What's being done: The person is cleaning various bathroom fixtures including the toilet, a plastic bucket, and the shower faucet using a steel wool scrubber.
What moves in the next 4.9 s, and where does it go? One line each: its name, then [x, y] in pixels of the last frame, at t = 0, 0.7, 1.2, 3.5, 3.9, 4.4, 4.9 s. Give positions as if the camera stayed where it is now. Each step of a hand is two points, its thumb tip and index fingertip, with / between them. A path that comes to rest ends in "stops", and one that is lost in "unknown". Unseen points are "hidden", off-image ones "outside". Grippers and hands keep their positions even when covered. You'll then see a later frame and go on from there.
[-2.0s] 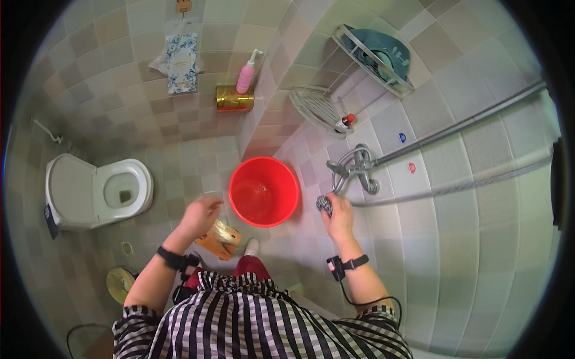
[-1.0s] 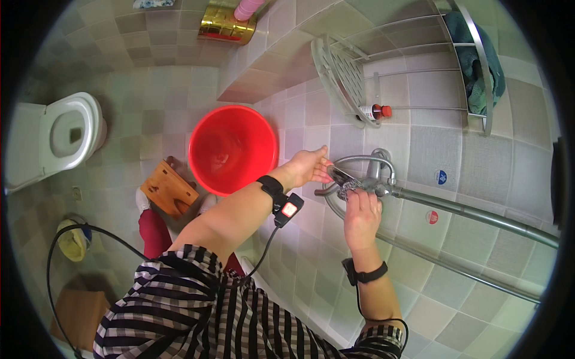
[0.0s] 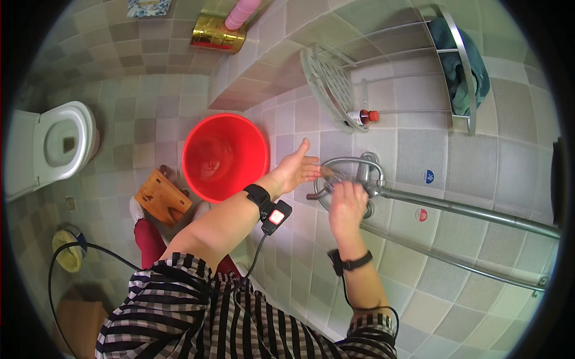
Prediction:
steel wool scrubber: [336, 181] [321, 173] [360, 202] [361, 194] [356, 196] [349, 198] [357, 194]
left hand: [307, 140]/[321, 163] [306, 136]/[319, 158] [298, 139]/[305, 157] unknown
right hand: [335, 191]/[335, 188] [321, 187]/[322, 184] [354, 203]/[363, 198] [356, 199]/[371, 196] [363, 193]/[364, 189] [337, 205]/[344, 197] [349, 201]/[363, 193]

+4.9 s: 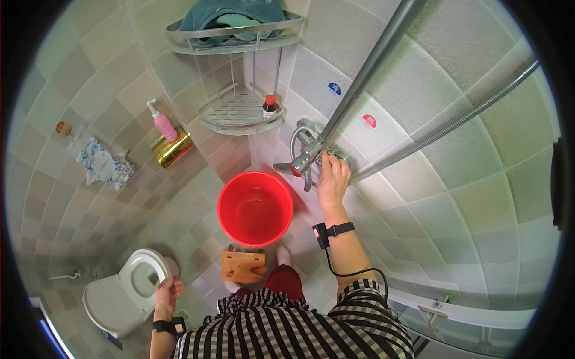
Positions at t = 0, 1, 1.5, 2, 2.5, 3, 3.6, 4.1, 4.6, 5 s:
steel wool scrubber: [323, 158] [312, 179] [310, 178] [320, 184] [351, 182] [348, 175] [320, 173] [327, 165] [336, 156] [329, 176]
left hand: [169, 277]/[174, 277] [169, 285]/[173, 287] [167, 284]/[171, 284] [163, 284]/[166, 285] [171, 288]/[173, 289] [174, 292]/[176, 292] [174, 291]/[175, 291] [177, 291]/[178, 292] [184, 304]/[186, 304] [184, 302]/[184, 302]
right hand: [326, 168]/[326, 153] [322, 170]/[317, 173] [319, 171]/[314, 171] [317, 180]/[323, 176] [351, 184]/[355, 171] [349, 181]/[351, 171] [325, 174]/[329, 171] [340, 152]/[339, 147] [337, 156]/[340, 148] [327, 178]/[331, 170]

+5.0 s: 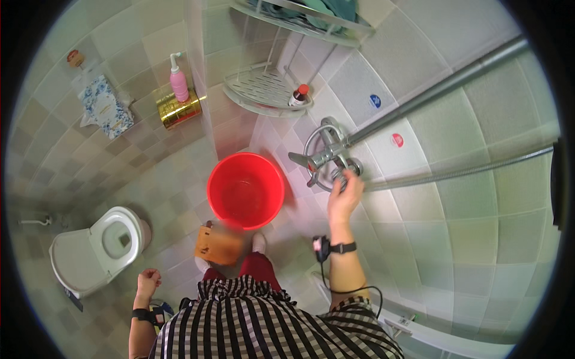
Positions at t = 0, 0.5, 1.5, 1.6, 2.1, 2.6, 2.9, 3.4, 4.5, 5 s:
steel wool scrubber: [340, 179] [333, 173] hidden hidden [192, 346] [216, 345] [230, 346] [231, 348] [222, 356] [225, 352]
left hand: [157, 273]/[157, 273] [157, 275]/[156, 274] outside outside outside outside outside outside outside outside
right hand: [338, 180]/[343, 173] [333, 180]/[333, 171] [205, 249]/[203, 245] [199, 256]/[197, 252] [193, 348]/[189, 345] [214, 349]/[211, 341] [225, 350]/[225, 341] [229, 352]/[227, 343] outside/[218, 352] [223, 356]/[221, 347]

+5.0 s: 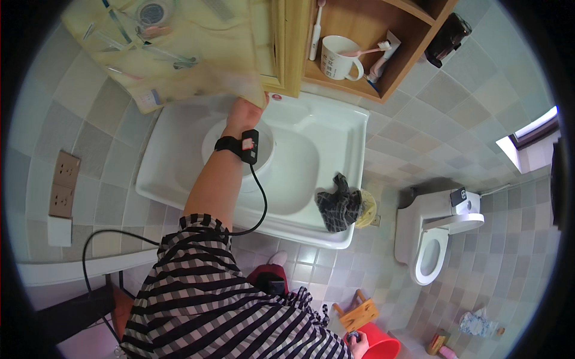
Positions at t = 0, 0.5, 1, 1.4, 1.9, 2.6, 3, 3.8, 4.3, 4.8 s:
yellow hanging pocket organizer: [175, 52] [174, 54] [157, 52] [161, 57] [166, 53] stops
left hand: [253, 88]/[260, 85] [237, 83]/[248, 79] [209, 87]/[216, 80] [213, 91]/[217, 84] [210, 118]/[216, 118] [246, 163]/[246, 157] [242, 166]/[238, 163] [226, 125]/[226, 122] [233, 110]/[217, 87] [233, 110]/[217, 88]

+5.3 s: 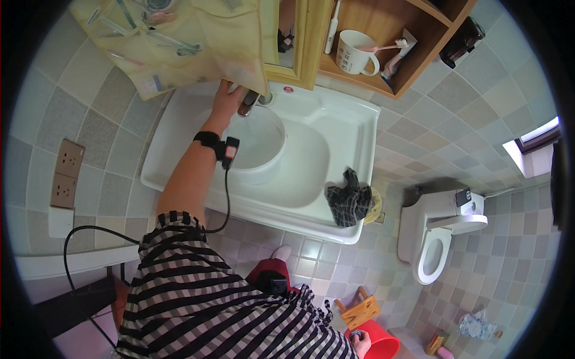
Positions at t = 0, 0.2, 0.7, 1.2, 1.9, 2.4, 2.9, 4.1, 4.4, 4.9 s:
steel wool scrubber: [357, 337] [357, 337] [355, 340] [355, 338] [349, 332] outside outside [324, 338] outside outside
yellow hanging pocket organizer: [177, 43] [177, 44] [177, 45] [181, 45] [210, 73] [210, 73] hidden hidden hidden hidden
left hand: [244, 88]/[234, 76] [237, 79]/[235, 75] [236, 76]/[233, 71] [234, 74]/[232, 71] [188, 92]/[191, 85] [352, 214]/[354, 204] [377, 258]/[377, 248] [438, 246]/[437, 242] [432, 256]/[432, 253] [430, 301]/[429, 298]
right hand: [356, 334]/[358, 333] [357, 334]/[358, 333] [355, 339]/[355, 338] [355, 337]/[358, 334] [349, 332]/[352, 330] outside outside [325, 339]/[324, 339] outside outside

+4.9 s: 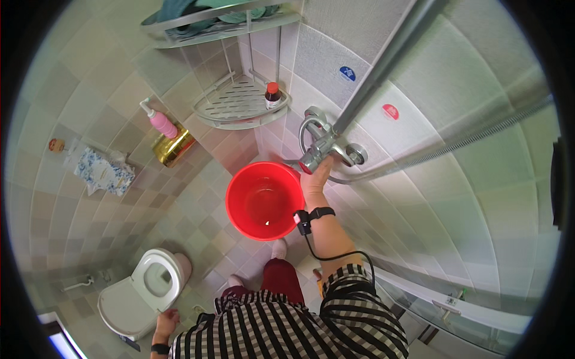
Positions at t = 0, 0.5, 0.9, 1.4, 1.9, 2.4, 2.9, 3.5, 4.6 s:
steel wool scrubber: [308, 239] [311, 170] [310, 165] [305, 177] [301, 189] [305, 154] [314, 163] hidden [316, 212]
left hand: [177, 314]/[176, 310] [149, 294]/[148, 290] [141, 286]/[139, 281] [146, 284]/[143, 279] [143, 290]/[139, 285] [144, 287]/[143, 282] [150, 291]/[147, 285] [170, 306]/[169, 303] [261, 163]/[267, 154]
right hand: [306, 157]/[319, 152] [305, 170]/[321, 162] [305, 172]/[323, 161] [302, 158]/[317, 148] [300, 185]/[313, 177] [301, 155]/[311, 148] [307, 163]/[324, 157] [329, 150]/[327, 144] [315, 205]/[335, 185]

